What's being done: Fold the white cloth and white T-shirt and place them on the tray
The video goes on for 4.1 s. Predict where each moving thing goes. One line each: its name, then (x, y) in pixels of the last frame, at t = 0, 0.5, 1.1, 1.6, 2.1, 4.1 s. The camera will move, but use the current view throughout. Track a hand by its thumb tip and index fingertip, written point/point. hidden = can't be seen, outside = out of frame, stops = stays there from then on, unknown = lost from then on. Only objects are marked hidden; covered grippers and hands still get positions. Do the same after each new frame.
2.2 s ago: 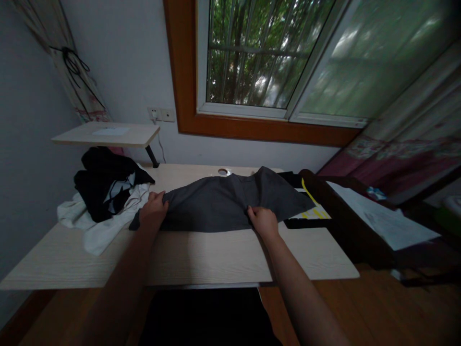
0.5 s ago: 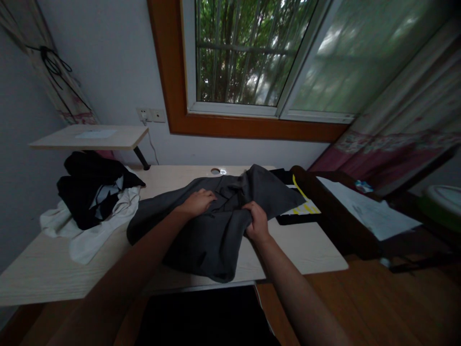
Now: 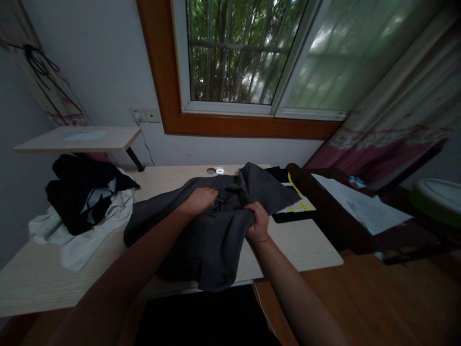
dark gray T-shirt with black lettering: (209, 225) (197, 228) (198, 235) (191, 222) (194, 179) (218, 212)
left hand: (212, 199)/(213, 198) (169, 153)/(167, 150) (193, 203)/(200, 184) (174, 171)/(184, 162) (165, 144)/(168, 134) (225, 174)/(221, 166)
right hand: (246, 216)/(243, 211) (243, 218)/(239, 212) (239, 218)/(234, 214) (231, 220)/(226, 213) (234, 212)/(230, 208) (227, 209)/(226, 200)

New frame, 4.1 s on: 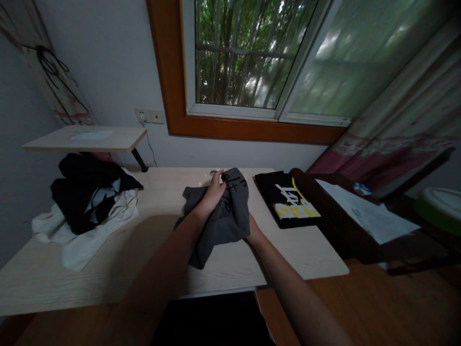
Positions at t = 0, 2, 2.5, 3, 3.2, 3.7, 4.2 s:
dark gray T-shirt with black lettering: (222, 216) (80, 192) (88, 195) (90, 198) (91, 197) (75, 204) (75, 204)
left hand: (230, 177)/(225, 169) (103, 194)/(97, 174) (95, 169)/(82, 157) (117, 177)/(107, 167) (120, 177)/(109, 166) (141, 183)/(146, 180) (167, 205)/(173, 200)
right hand: (231, 213)/(230, 204) (238, 208)/(234, 211) (234, 211)/(230, 214) (232, 212)/(228, 215) (232, 213)/(228, 214) (242, 208)/(239, 208) (271, 208)/(276, 197)

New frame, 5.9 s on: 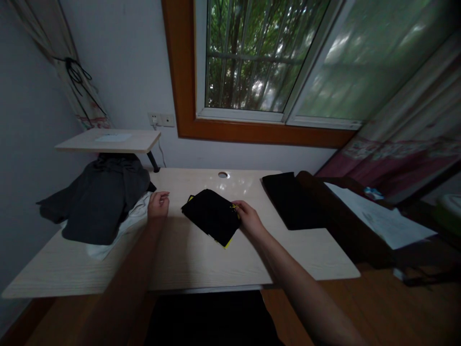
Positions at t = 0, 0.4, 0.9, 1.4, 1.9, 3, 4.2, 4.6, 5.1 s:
black T-shirt with yellow and white print: hidden (217, 218) (218, 218) (225, 212) (225, 212) (226, 210) (236, 213) stops
left hand: (166, 198)/(169, 194) (182, 204)/(185, 201) (192, 213)/(196, 204) (191, 211)/(195, 203) (190, 211)/(193, 201) (191, 210)/(193, 200) (201, 222)/(215, 220) (208, 227)/(225, 225) (206, 219)/(212, 220)

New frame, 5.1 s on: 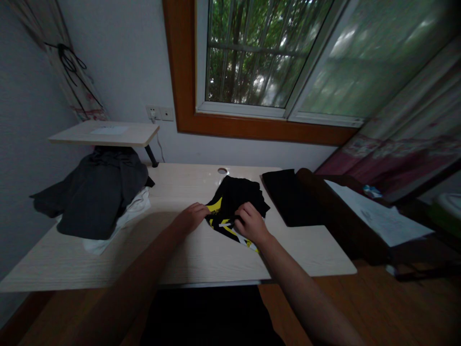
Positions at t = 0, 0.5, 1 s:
black T-shirt with yellow and white print: (236, 208) (204, 197) (206, 203)
left hand: (206, 215)/(211, 216) (157, 190)/(159, 185) (152, 190)/(152, 184)
right hand: (238, 218)/(234, 217) (246, 213)/(245, 213) (268, 203)/(262, 195)

